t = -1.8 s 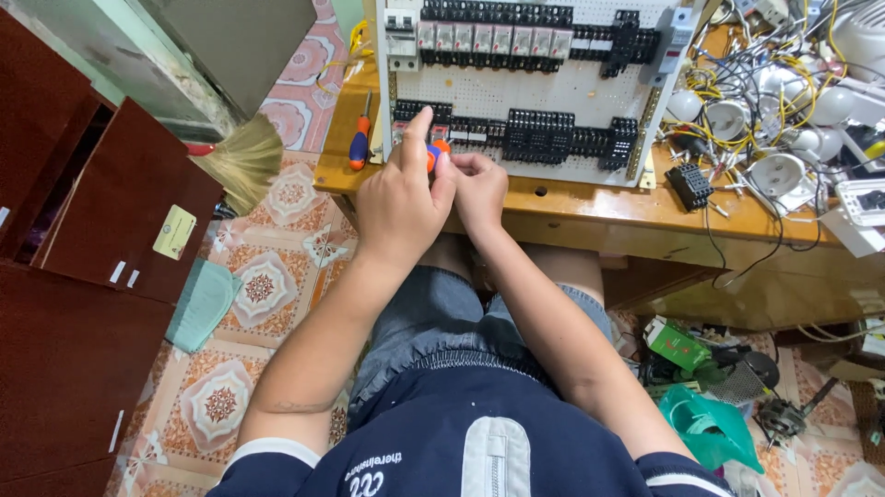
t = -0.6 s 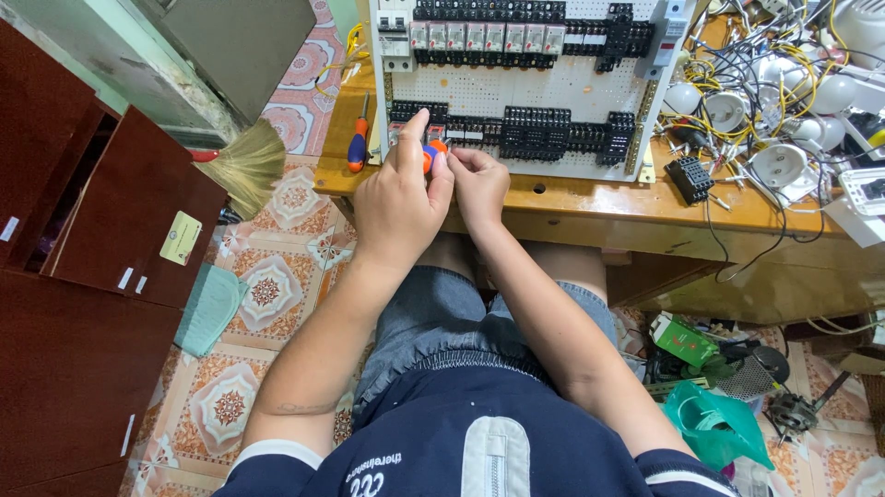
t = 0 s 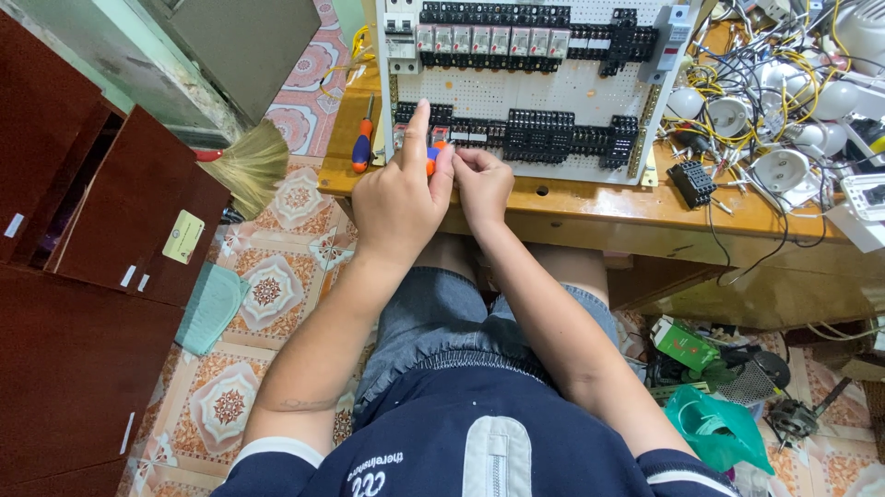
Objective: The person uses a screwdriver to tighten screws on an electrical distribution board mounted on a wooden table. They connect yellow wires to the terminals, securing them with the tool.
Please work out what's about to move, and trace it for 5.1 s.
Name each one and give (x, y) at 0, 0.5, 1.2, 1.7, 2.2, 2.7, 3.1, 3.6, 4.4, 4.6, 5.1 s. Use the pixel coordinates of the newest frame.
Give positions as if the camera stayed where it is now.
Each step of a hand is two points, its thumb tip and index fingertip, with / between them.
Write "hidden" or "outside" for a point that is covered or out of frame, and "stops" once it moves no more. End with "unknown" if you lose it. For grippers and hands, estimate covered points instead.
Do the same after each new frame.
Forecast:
orange and blue screwdriver: (437, 153) (441, 151) (440, 152) (442, 154) (439, 157) (417, 204) (400, 280) (416, 286) (418, 287) (419, 288) (383, 230)
left hand: (447, 154)/(421, 100) (459, 154)/(431, 93) (454, 161)/(427, 95) (452, 158)/(442, 114) (451, 163)/(439, 124) (393, 221)/(389, 188) (367, 288)/(379, 285) (385, 283)/(397, 279) (387, 284)/(398, 280) (387, 284)/(398, 280) (359, 260)/(352, 235)

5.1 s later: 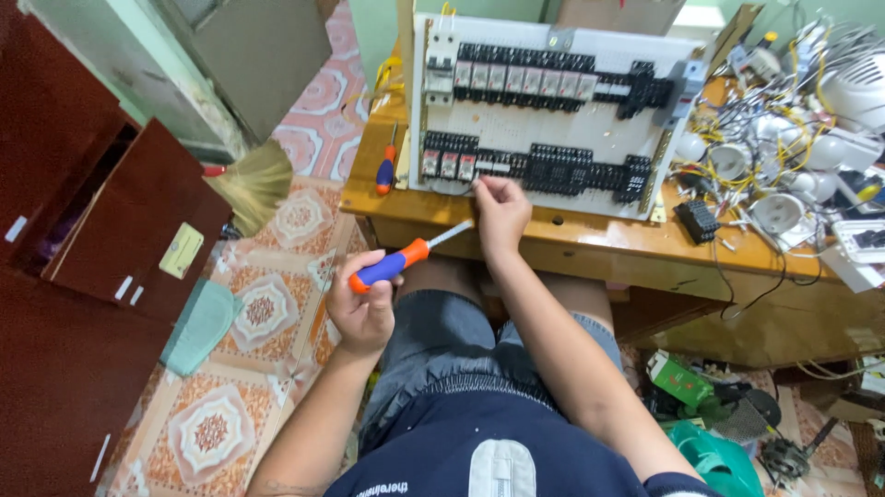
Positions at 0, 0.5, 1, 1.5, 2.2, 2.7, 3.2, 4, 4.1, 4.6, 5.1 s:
orange and blue screwdriver: (412, 253) (451, 185) (457, 190) (465, 192) (481, 184) stops
left hand: (388, 281)/(381, 256) (447, 202)/(436, 175) (464, 205)/(453, 178) (479, 205)/(467, 178) (475, 205)/(478, 174) (472, 209)/(465, 184) (472, 210)/(474, 191) (471, 209)/(472, 184) (475, 209)/(469, 187) (474, 206)/(474, 183) (474, 206)/(476, 183)

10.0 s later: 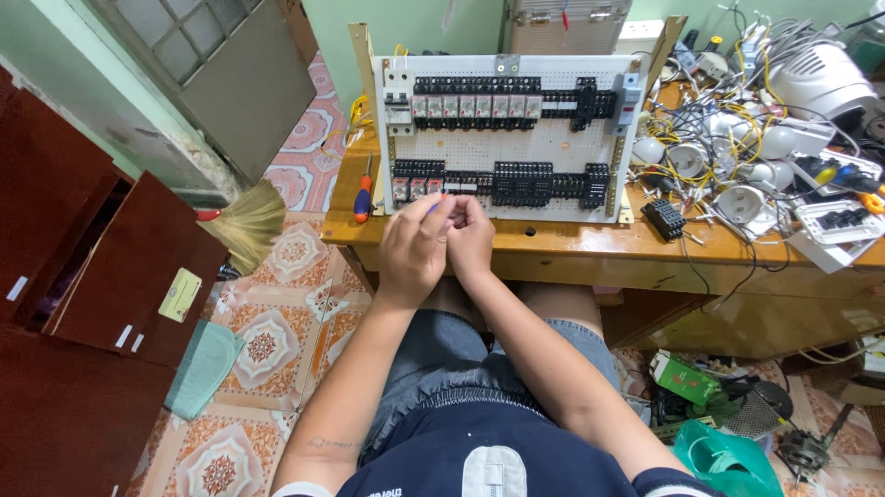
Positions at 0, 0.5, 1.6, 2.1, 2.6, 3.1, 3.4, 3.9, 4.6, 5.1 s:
orange and blue screwdriver: (434, 208) (361, 226) (392, 213) (390, 205) (386, 204) (390, 206) (389, 203) (390, 204) (389, 207) (381, 218)
left hand: (452, 222)/(453, 202) (357, 233)/(332, 216) (395, 223)/(377, 191) (379, 213)/(336, 169) (386, 216)/(329, 169) (389, 218)/(342, 166) (389, 216)/(342, 164) (392, 218)/(355, 164) (391, 219)/(380, 187) (397, 208)/(370, 190)
right hand: (443, 213)/(446, 206) (433, 231)/(432, 213) (437, 233)/(429, 220) (624, 200)/(617, 200) (679, 143)/(686, 145) (712, 108)/(710, 115) (771, 40)/(769, 34) (695, 74)/(691, 70) (417, 222)/(414, 218) (417, 224)/(413, 217)

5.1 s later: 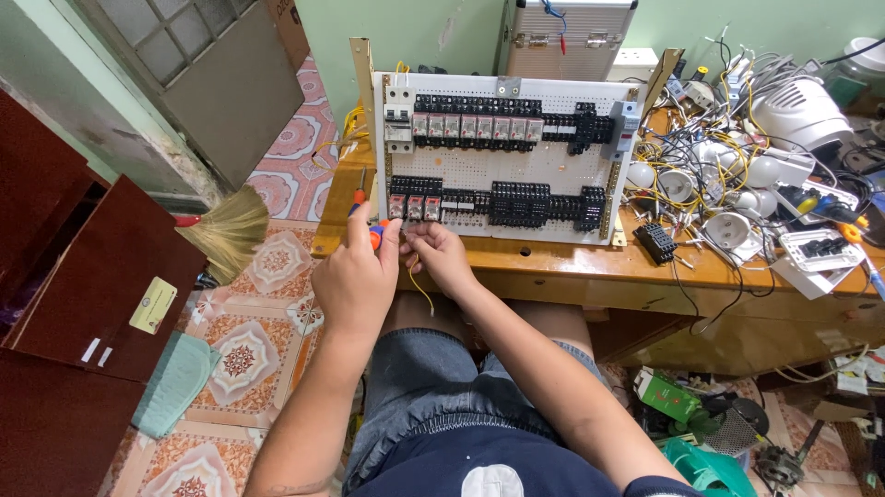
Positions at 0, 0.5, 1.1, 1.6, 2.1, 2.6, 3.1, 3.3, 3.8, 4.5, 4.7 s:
orange and blue screwdriver: (376, 235) (361, 233) (336, 288) (386, 275) (402, 299) (419, 316) (388, 276) (387, 264) (386, 256) (376, 243) (378, 242)
short yellow wire: (418, 286) (415, 287) (414, 298) (401, 303) (421, 270) (442, 282) (430, 301) (424, 289) (400, 287) (398, 278) (392, 279)
left hand: (393, 225)/(366, 205) (379, 223)/(346, 197) (310, 255)/(318, 266) (410, 266)/(407, 251) (419, 288)/(422, 267) (441, 302)/(445, 289) (418, 263)/(412, 259) (415, 253)/(408, 245) (405, 246)/(400, 245) (394, 240)/(393, 238) (394, 241)/(394, 238)
right hand: (409, 238)/(405, 230) (407, 245)/(402, 235) (410, 253)/(405, 247) (410, 251)/(410, 244) (427, 239)/(427, 232) (445, 234)/(445, 226) (417, 255)/(414, 247) (415, 244)/(415, 235) (408, 237)/(408, 232) (402, 252)/(404, 232) (401, 253)/(402, 233)

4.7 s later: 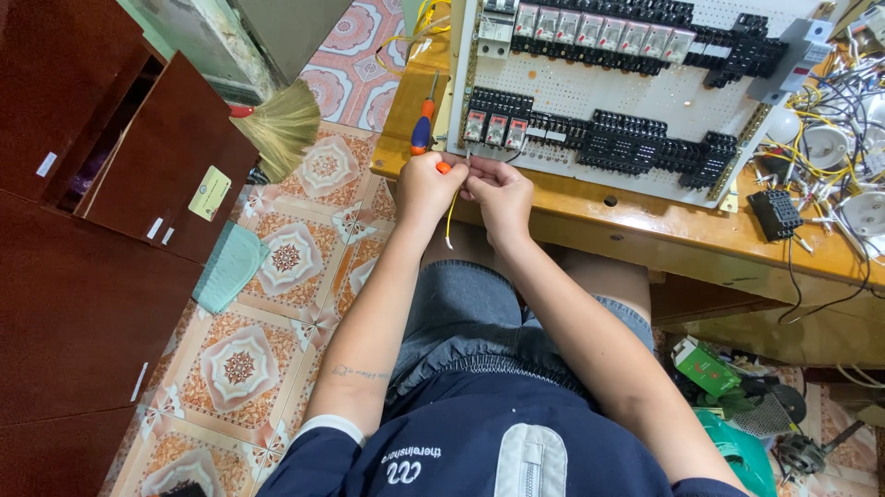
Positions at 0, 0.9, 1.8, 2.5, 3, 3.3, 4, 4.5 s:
orange and blue screwdriver: (442, 167) (447, 166) (455, 149) (463, 145) (467, 133) (463, 134) (461, 134) (436, 143)
short yellow wire: (452, 210) (436, 233) (446, 216) (456, 204) (453, 204) (448, 202) (449, 180) (449, 164)
short black wire: (505, 160) (505, 160) (505, 160) (499, 139) (517, 127) (528, 139) stops
left hand: (461, 168)/(461, 165) (466, 168)/(463, 168) (475, 152)/(469, 154) (476, 145)/(474, 144) (475, 135)/(469, 136) (477, 141)/(471, 140) (471, 144)/(462, 127) (423, 135)/(404, 118)
right hand: (467, 183)/(471, 160) (516, 169)/(521, 158) (529, 148)/(528, 144) (504, 148)/(503, 137) (490, 149)/(492, 143) (470, 151)/(484, 134) (474, 142)/(482, 134) (474, 155)/(482, 133)

